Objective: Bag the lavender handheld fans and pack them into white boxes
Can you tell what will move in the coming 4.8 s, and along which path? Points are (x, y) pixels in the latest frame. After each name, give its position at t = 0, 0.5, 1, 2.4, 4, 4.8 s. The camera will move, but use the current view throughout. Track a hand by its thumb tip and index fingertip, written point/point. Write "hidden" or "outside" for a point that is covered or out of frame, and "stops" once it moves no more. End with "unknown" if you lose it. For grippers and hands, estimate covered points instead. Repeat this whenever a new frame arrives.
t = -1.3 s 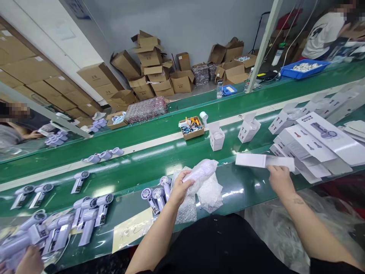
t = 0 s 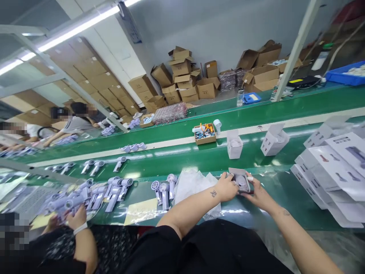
lavender fan in bubble bag: (241, 182) (229, 158) (221, 141) stops
white product box: (241, 181) (227, 159) (217, 144) stops
lavender handheld fan: (165, 194) (165, 194) (163, 193) (223, 215) (239, 211) (250, 188)
bubble wrap bag: hidden hidden (205, 195) (206, 190) (235, 204) (249, 191)
left hand: (239, 193)/(237, 192) (164, 199)/(164, 201) (164, 199)/(160, 201) (208, 195)/(209, 195) (226, 208)/(228, 206) (172, 186)/(170, 189)

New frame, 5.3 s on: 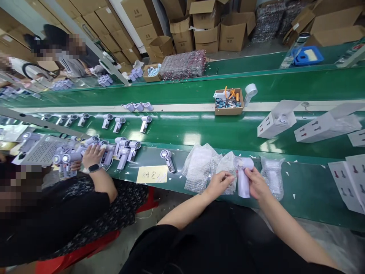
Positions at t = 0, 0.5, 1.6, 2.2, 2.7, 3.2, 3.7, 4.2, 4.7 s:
lavender handheld fan: (244, 177) (262, 209) (248, 204) (258, 218) (267, 208) (260, 188) (255, 172) stops
lavender handheld fan: (168, 159) (168, 159) (168, 159) (168, 159) (168, 159) (167, 159) (241, 175) (239, 201) (246, 199)
bubble wrap bag: (227, 170) (229, 171) (234, 176) (244, 197) (255, 199) (255, 184) (255, 173) stops
bubble wrap bag: hidden hidden (215, 176) (215, 176) (215, 176) (215, 176) (217, 173) (228, 171) (233, 158)
left hand: (231, 178)/(231, 177) (226, 178)/(226, 179) (232, 191)/(235, 189) (244, 209)/(245, 206) (266, 216)/(269, 218) (171, 164)/(168, 166) (226, 195)/(224, 188) (228, 176)/(228, 177) (233, 188)/(238, 189)
right hand: (246, 170)/(243, 165) (259, 203)/(255, 190) (242, 192)/(245, 182) (253, 205)/(257, 205) (265, 184)/(259, 189) unknown

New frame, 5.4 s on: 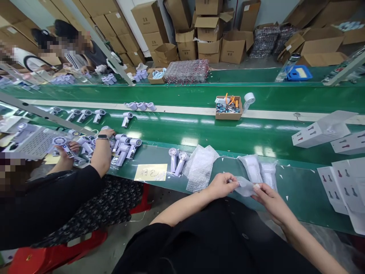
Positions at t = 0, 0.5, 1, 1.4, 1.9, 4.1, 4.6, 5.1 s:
lavender handheld fan: (246, 188) (244, 176) (241, 172) stops
lavender handheld fan: (181, 162) (182, 159) (203, 170) (224, 187) (223, 195) (229, 174) stops
lavender handheld fan: (173, 158) (173, 158) (173, 158) (173, 158) (173, 158) hidden (220, 183) (218, 192)
bubble wrap bag: (244, 186) (242, 175) stops
bubble wrap bag: (201, 167) (201, 167) (201, 167) (201, 176) (206, 170) (228, 174) stops
left hand: (240, 184)/(238, 185) (188, 165)/(185, 165) (196, 172)/(196, 178) (193, 193)/(195, 194) (212, 180)/(211, 181) unknown
right hand: (253, 186)/(254, 189) (242, 179)/(245, 172) (212, 171)/(209, 172) (223, 183)/(223, 180) (220, 189)/(218, 185) (227, 180)/(230, 177) (219, 182)/(220, 176) (216, 189)/(215, 180)

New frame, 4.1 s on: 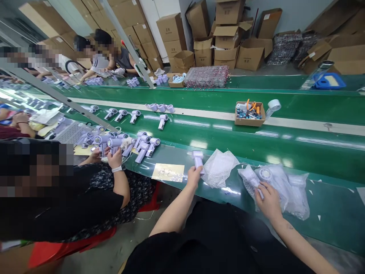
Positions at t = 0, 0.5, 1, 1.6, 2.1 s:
lavender handheld fan: hidden (244, 190) (244, 200) (258, 210) (265, 216)
bubble wrap bag: (219, 168) (219, 168) (224, 166) (239, 181) (244, 190)
right hand: (252, 188)/(253, 186) (244, 189)/(244, 183) (243, 197)/(239, 187) (249, 195)/(250, 191) (257, 199)/(259, 200)

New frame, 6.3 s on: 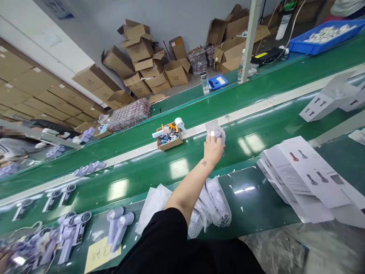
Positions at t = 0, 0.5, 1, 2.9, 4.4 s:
lavender handheld fan: (219, 201) (216, 201) (214, 181) (205, 143) (205, 143)
lavender handheld fan: (208, 204) (208, 204) (208, 204) (205, 198) (215, 193)
bubble wrap bag: (219, 201) (216, 201) (213, 180) (205, 143) (205, 143)
bubble wrap bag: (208, 204) (208, 204) (208, 204) (205, 198) (215, 193)
white product box: (216, 134) (227, 145) stops
white product box: (295, 185) (221, 196) (216, 206) (180, 162) (180, 162)
left hand: (224, 150)/(223, 147) (223, 214)/(226, 217) (202, 176)/(197, 174) (210, 203)/(216, 202) (212, 205)/(210, 190)

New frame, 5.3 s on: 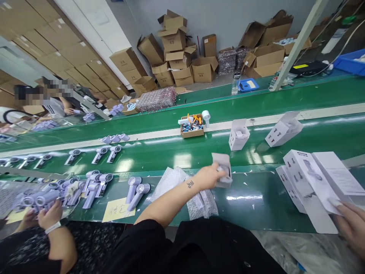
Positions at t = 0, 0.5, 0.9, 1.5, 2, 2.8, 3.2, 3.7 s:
lavender handheld fan: (223, 172) (209, 143) (218, 144) (218, 144) (218, 144) (218, 144) (230, 141) (233, 141)
lavender handheld fan: (208, 202) (208, 202) (201, 190) (207, 191) (219, 193) (229, 189) (219, 182) (205, 139)
bubble wrap bag: (223, 172) (209, 143) (218, 144) (218, 144) (218, 144) (218, 144) hidden hidden
bubble wrap bag: (208, 202) (208, 202) (203, 190) (209, 188) (220, 185) (229, 187) (221, 182) hidden
white product box: (222, 170) (209, 144) (218, 143) (218, 143) (218, 143) (218, 143) (229, 144) (232, 143)
white product box: (269, 186) (243, 183) (227, 184) (231, 184) (229, 189) (229, 185) (221, 176) (206, 137)
left hand: (217, 178)/(224, 174) (204, 149)/(210, 142) (207, 208)/(215, 209) unknown

